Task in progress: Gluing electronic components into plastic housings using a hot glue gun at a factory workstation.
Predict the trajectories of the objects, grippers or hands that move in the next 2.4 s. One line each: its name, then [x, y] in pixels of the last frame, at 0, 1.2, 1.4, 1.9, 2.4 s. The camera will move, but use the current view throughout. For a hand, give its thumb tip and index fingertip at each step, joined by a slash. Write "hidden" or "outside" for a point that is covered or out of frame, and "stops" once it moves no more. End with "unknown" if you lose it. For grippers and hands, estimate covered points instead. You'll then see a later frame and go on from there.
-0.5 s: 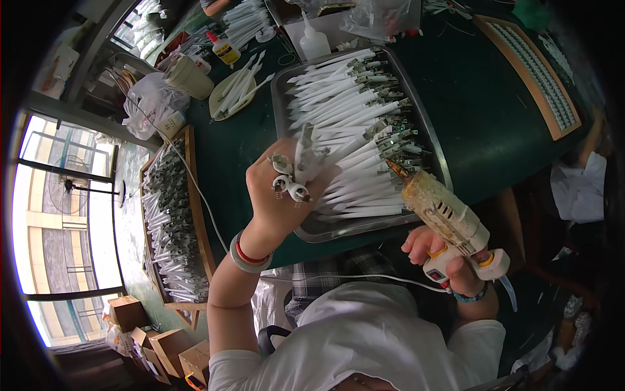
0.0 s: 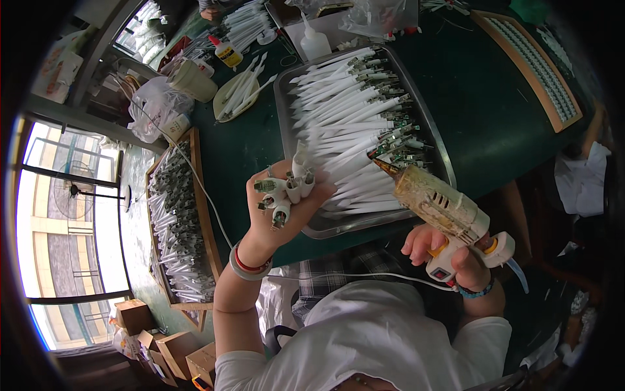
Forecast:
hot glue gun: [441, 208] [483, 192] [471, 184] [413, 212] [372, 201]
bunch of white plastic housings: [289, 188] [332, 175] [339, 154] [316, 125] [252, 147]
single white plastic housing: hidden hidden [374, 203] [374, 203] [355, 249]
left hand: [326, 188]/[317, 182] [346, 180]/[339, 166] [349, 175]/[342, 154] [341, 136]/[324, 133] [294, 165]/[286, 162]
right hand: [466, 256]/[433, 245] [512, 205]/[479, 229] [493, 206]/[465, 218] [389, 256]/[398, 232] [351, 234]/[351, 213]

